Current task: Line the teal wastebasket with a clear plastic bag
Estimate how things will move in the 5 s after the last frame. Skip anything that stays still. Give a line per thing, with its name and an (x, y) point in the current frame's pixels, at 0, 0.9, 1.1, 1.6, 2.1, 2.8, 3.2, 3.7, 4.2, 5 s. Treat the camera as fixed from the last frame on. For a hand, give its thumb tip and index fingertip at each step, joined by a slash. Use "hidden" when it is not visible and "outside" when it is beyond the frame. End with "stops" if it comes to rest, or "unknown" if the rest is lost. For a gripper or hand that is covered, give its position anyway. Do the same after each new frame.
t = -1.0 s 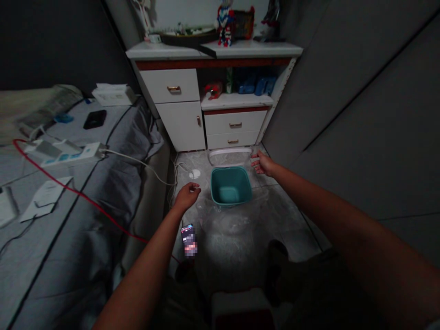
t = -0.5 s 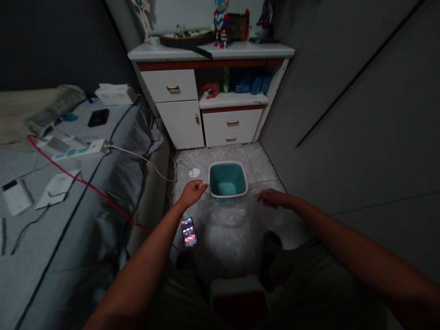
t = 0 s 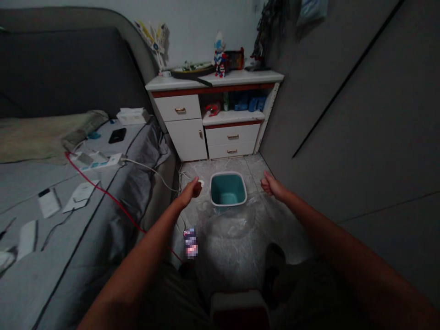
clear plastic bag: (234, 225) (230, 192) (229, 209) (228, 230) (229, 230) (230, 228) (230, 238) (235, 137) (240, 198) (233, 170)
white wastebasket rim ring: (228, 189) (228, 189) (228, 189) (228, 188) (225, 163) (226, 156) stops
right hand: (261, 169)/(266, 183) (257, 124)/(256, 142) (243, 160)/(249, 165) (238, 205)/(233, 200) (234, 159)/(233, 157) (249, 184)/(255, 178) (259, 215)/(261, 214) unknown

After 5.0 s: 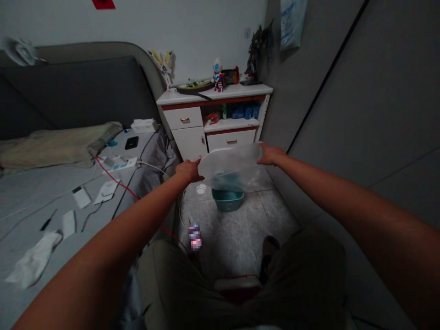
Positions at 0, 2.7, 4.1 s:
clear plastic bag: (230, 169) (226, 189) (228, 188)
left hand: (206, 180)/(199, 158) (207, 187)/(208, 184) (210, 197)/(211, 197)
right hand: (256, 164)/(260, 145) (225, 193)/(224, 193) (249, 192)/(246, 192)

